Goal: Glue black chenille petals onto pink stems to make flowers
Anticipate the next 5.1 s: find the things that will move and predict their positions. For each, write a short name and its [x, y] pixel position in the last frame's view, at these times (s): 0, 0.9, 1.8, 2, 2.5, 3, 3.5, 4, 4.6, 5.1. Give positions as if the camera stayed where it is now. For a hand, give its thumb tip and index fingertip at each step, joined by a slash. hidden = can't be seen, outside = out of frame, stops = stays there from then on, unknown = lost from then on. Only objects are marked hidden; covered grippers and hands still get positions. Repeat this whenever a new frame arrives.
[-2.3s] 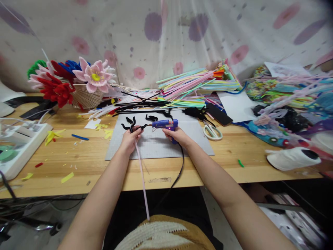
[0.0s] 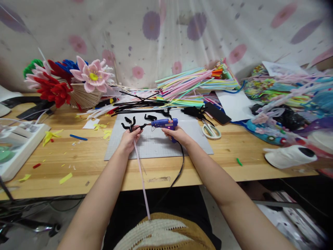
blue hot glue gun: [165, 124] [166, 123] [166, 124] [165, 124] [186, 116] [190, 118] [192, 120] stops
pink stem with black petals: [140, 167] [140, 167] [140, 167] [141, 167] [140, 167] [140, 167] [143, 157] [153, 156] [124, 158] [145, 166]
black chenille petal: [143, 126] [143, 126] [143, 126] [143, 126] [142, 126] [141, 125] [139, 115] [144, 116] [150, 119] [153, 120]
left hand: [141, 129]/[139, 126] [141, 129]/[139, 126] [140, 129]/[138, 126] [141, 129]/[139, 126] [140, 129]/[138, 126] [139, 129]/[137, 125] [137, 119]/[135, 117] [143, 118]/[141, 117] [134, 117]/[138, 116] [146, 127]/[150, 126]
right hand: [161, 129]/[165, 133] [162, 128]/[166, 132] [161, 129]/[166, 133] [161, 129]/[165, 132] [179, 119]/[181, 124] [184, 122]/[189, 122] [157, 127]/[159, 126] [143, 118]/[145, 118] [156, 117]/[158, 115] [154, 120]/[159, 123]

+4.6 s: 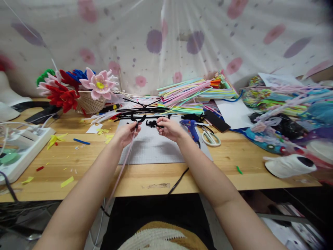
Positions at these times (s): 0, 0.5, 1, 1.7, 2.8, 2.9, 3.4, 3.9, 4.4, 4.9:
pink stem with black petals: [125, 163] [145, 172] [146, 172] [145, 172] [128, 155] [125, 155] [114, 154] [110, 156] stops
black chenille petal: [151, 125] [154, 126] [153, 130] [153, 128] [148, 132] [147, 132] [146, 134] [150, 136] [151, 136] [152, 138]
left hand: [136, 123]/[140, 122] [148, 133]/[151, 131] [148, 132]/[153, 133] [153, 131]/[154, 135] [150, 135]/[150, 137] [149, 136]/[148, 138] [144, 135]/[146, 137] [145, 133]/[144, 139] [150, 134]/[149, 137] [147, 137]/[147, 140]
right hand: [157, 124]/[159, 122] [155, 126]/[160, 129] [154, 128]/[157, 130] [153, 129]/[157, 131] [150, 131]/[152, 131] [149, 132]/[152, 132] [146, 130]/[150, 130] [146, 132]/[148, 134] [147, 133]/[149, 135] [147, 135]/[149, 138]

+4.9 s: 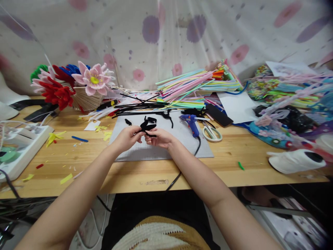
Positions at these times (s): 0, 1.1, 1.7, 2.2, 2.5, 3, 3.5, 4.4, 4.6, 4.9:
pink stem with black petals: [108, 154] [105, 149] [108, 143] [104, 140] [106, 140] [109, 138] [109, 140] [109, 146] stops
left hand: [144, 133]/[145, 137] [141, 136]/[137, 144] [146, 137]/[138, 143] [145, 141]/[136, 146] [142, 135]/[133, 141] [145, 128]/[139, 134] [143, 123]/[138, 131] [146, 130]/[141, 136] [144, 133]/[141, 138] [140, 132]/[141, 138]
right hand: [144, 132]/[147, 134] [148, 127]/[149, 128] [147, 123]/[150, 126] [146, 126]/[150, 128] [153, 124]/[151, 128] [156, 119]/[158, 125] [150, 126]/[151, 130] [157, 120]/[156, 129] [153, 124]/[156, 131] [154, 124]/[157, 130]

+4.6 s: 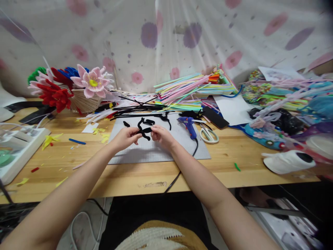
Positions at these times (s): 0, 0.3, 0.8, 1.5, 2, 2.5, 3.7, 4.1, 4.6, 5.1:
pink stem with black petals: [106, 149] [105, 147] [105, 148] [104, 140] [104, 143] [109, 138] [113, 134] [113, 134] [112, 137] [107, 154]
left hand: [142, 135]/[139, 140] [138, 134]/[139, 140] [138, 133]/[137, 140] [138, 137]/[138, 134] [138, 139]/[136, 139] [140, 139]/[141, 139] [143, 134]/[143, 133] [143, 136]/[142, 138] [142, 138]/[140, 141] [122, 118]/[121, 120]
right hand: [151, 127]/[154, 133] [152, 126]/[155, 132] [158, 121]/[153, 132] [140, 133]/[142, 133] [141, 139]/[141, 136] [142, 140]/[145, 139] [146, 136]/[148, 133] [145, 138]/[147, 135] [144, 140]/[146, 137] [147, 132]/[149, 131]

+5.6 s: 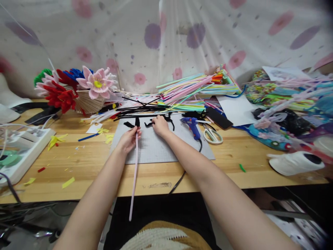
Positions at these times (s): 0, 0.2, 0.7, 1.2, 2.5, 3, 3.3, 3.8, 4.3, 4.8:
blue hot glue gun: [193, 125] [193, 125] [193, 125] [193, 125] [193, 125] [193, 125] [193, 125] [193, 125] [189, 122] [185, 120]
black chenille petal: [149, 125] [151, 122] [149, 132] [147, 134] [149, 130] [144, 136] [145, 134] stops
left hand: [137, 127]/[139, 127] [131, 125]/[134, 126] [135, 127]/[140, 128] [145, 134]/[146, 129] [149, 132]/[145, 126] [144, 132]/[138, 129] [142, 132]/[136, 129] [148, 136]/[142, 129] [146, 133]/[140, 132] [147, 134]/[142, 133]
right hand: [152, 124]/[151, 122] [152, 126]/[152, 126] [153, 129]/[154, 131] [148, 130]/[149, 132] [149, 126]/[153, 131] [145, 138]/[146, 143] [149, 130]/[150, 136] [150, 127]/[150, 135] unknown

